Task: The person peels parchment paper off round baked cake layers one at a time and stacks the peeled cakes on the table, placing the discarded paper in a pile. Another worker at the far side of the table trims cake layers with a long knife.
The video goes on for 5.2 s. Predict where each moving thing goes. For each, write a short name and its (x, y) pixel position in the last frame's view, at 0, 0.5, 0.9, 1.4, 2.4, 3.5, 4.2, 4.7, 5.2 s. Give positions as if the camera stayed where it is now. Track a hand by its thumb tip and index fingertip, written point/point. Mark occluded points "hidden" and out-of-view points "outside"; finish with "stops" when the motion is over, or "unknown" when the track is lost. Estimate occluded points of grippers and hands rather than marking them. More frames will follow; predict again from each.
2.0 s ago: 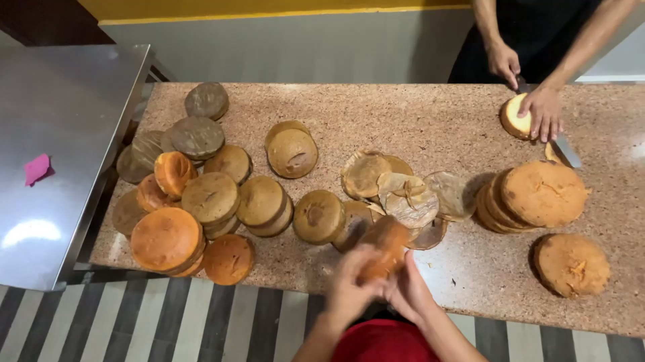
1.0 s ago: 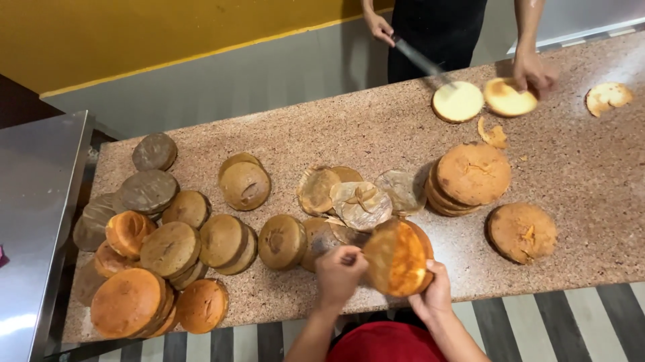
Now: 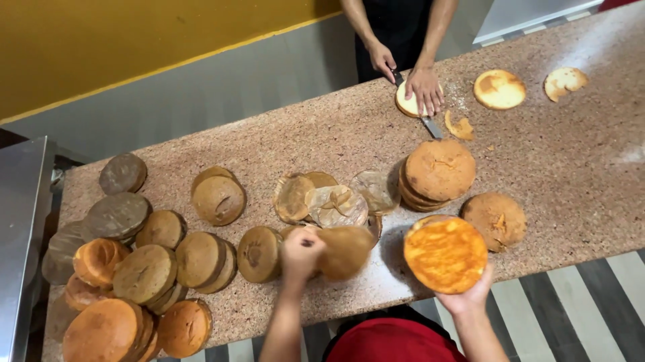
round golden cake layer: (445, 254) (417, 267) (411, 273) (444, 263) hidden (503, 224) stops
round golden cake layer: (184, 328) (184, 328) (184, 328) (184, 328) (169, 342) (362, 242) (377, 239) (384, 250) (413, 231)
round parchment paper: hidden hidden (383, 276) (344, 223) (334, 228) (334, 228) hidden hidden hidden
round parchment paper: hidden hidden hidden hidden hidden (352, 234) (337, 243) (350, 261) (309, 259)
left hand: (320, 240)/(319, 242) (381, 237)/(382, 231) (375, 244)/(379, 244) (308, 226)/(305, 219) (171, 344)/outside (358, 255)/(355, 250) (309, 260)/(305, 264) (341, 246)/(337, 247) (294, 249)/(294, 252)
right hand: (480, 254)/(451, 234) (456, 262)/(427, 251) (444, 268)/(416, 256) (492, 256)/(459, 242) (414, 248)/(417, 238) (371, 245)/(372, 221) (408, 236)/(385, 221) (419, 248)/(393, 232) (446, 237)/(424, 216)

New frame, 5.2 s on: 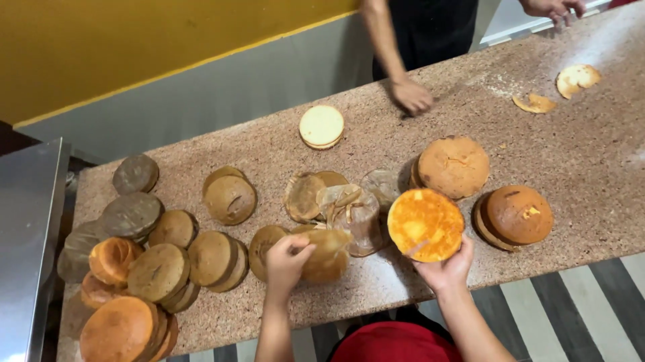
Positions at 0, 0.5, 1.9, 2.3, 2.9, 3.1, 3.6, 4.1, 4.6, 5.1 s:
round golden cake layer: (425, 225) (394, 238) hidden hidden (489, 219) stops
round golden cake layer: (118, 330) (118, 330) (118, 330) (130, 314) (343, 235) (358, 230) (379, 244) (415, 238) (450, 234) (498, 166)
round parchment paper: (322, 254) (334, 237) (334, 237) (334, 237) hidden hidden hidden hidden hidden hidden
round parchment paper: hidden hidden hidden hidden (331, 232) (346, 226) (356, 237) (260, 210) (338, 217) (316, 223)
left hand: (308, 244)/(308, 247) (391, 265)/(383, 259) (170, 351)/(178, 352) (139, 320)/(115, 345) (353, 263)/(340, 247) (360, 256)/(356, 249) (337, 245)/(340, 247) (279, 217)/(274, 214) (354, 234)/(350, 221) (252, 278)/(250, 272)
right hand: (458, 230)/(435, 210) (431, 239)/(406, 224) unknown

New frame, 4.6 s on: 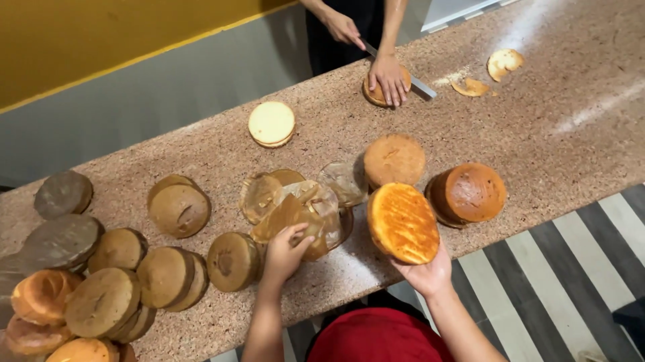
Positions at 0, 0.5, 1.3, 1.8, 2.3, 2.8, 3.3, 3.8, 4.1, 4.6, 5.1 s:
round golden cake layer: (403, 223) (436, 154) (406, 156) (391, 156) stops
round golden cake layer: (83, 353) (83, 353) outside (173, 321) (285, 268) (339, 245) (339, 244) (324, 254) (325, 256) (319, 271) (319, 274)
round parchment paper: (292, 223) (270, 232) (270, 232) (270, 232) hidden hidden hidden hidden hidden hidden hidden
round parchment paper: hidden hidden hidden (234, 274) (304, 239) (350, 218) (350, 218) (339, 226) (340, 226) (329, 244) (325, 253)
left hand: (311, 238)/(306, 225) (210, 300)/(207, 293) outside (249, 313)/(221, 295) (293, 271)/(292, 267) (252, 241)/(243, 228) (300, 258)/(300, 260) (311, 264)/(311, 259) (265, 259)/(270, 258) (295, 259)/(293, 258) (292, 273)/(291, 274)
right hand: (433, 229)/(407, 218) (445, 189)/(447, 158) (330, 251)/(324, 238) (267, 262)/(252, 266) (333, 250)/(322, 228) (382, 235)/(353, 222) (382, 233)/(351, 223) (373, 238)/(347, 228) (373, 240)/(347, 231) (365, 249)/(340, 243) (360, 254)/(341, 242)

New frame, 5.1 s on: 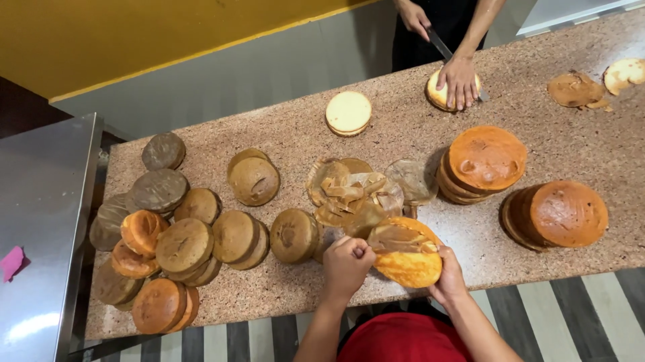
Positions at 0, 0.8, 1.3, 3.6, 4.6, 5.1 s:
round golden cake layer: (405, 252) (406, 239) (431, 255) hidden (550, 208) (550, 208)
round golden cake layer: (158, 306) (158, 306) (158, 306) (386, 232) (441, 253) (459, 248)
round parchment paper: (399, 238) (391, 233) (338, 215) hidden hidden hidden
left hand: (366, 248)/(365, 249) (396, 241)/(392, 242) (321, 219)/(324, 224) (373, 271)/(363, 258) (291, 209)/(290, 211) (236, 261)/(222, 261)
right hand: (435, 247)/(415, 232) (416, 248)/(420, 223) (469, 249)/(445, 240) unknown

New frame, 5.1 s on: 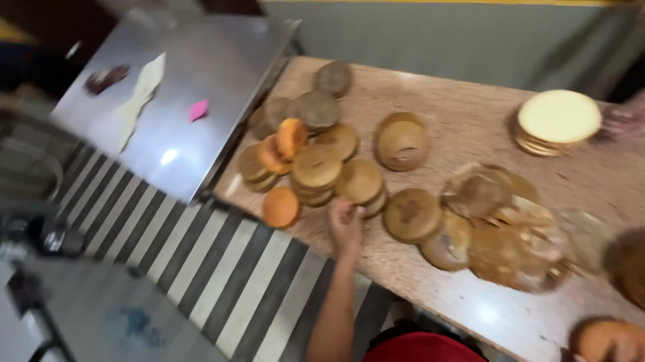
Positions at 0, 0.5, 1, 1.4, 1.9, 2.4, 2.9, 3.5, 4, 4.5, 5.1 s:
round golden cake layer: (281, 207) (271, 206) (377, 217) (476, 248) (523, 290) (500, 284) (524, 316) (539, 314) hidden hidden (622, 344)
round golden cake layer: (291, 138) (291, 138) (291, 138) (291, 138) (291, 138) (291, 138) (291, 138) (291, 138) (291, 138) (266, 141) (425, 212)
round parchment paper: hidden hidden (386, 211) (467, 233) (492, 264) (470, 226) (467, 159) (461, 187) stops
left hand: (357, 208)/(342, 200) (276, 203)/(257, 217) (380, 242)/(370, 217) (466, 261)/(467, 254) (487, 241)/(492, 244) (460, 192)/(465, 194) (475, 190)/(481, 181) (493, 253)/(498, 254) (396, 184)/(393, 183) (279, 143)/(251, 131) (418, 242)/(417, 208)

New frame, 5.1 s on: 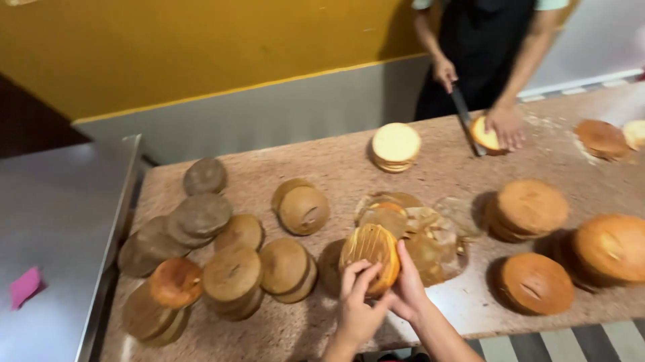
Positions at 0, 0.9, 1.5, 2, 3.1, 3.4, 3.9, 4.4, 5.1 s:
round golden cake layer: (371, 259) (505, 274) hidden hidden (566, 273) (566, 273) (566, 273) (566, 273) hidden
round golden cake layer: (175, 283) (175, 283) (175, 283) (173, 284) (439, 270) (437, 286) (489, 288) (528, 297) (559, 261)
round parchment paper: (365, 251) (361, 251) (416, 208) stops
round parchment paper: hidden hidden hidden hidden (430, 264) (425, 268) (346, 187) (407, 230) (407, 230)
left hand: (385, 291)/(368, 261) (338, 241)/(335, 240) (307, 270)/(303, 264) (181, 280)/(151, 299) (437, 305)/(433, 293) (399, 263)/(402, 266) (358, 206)/(354, 207) (499, 268)/(499, 255) (442, 273)/(439, 258)
right hand: (402, 248)/(371, 248) (532, 280)/(500, 260) unknown

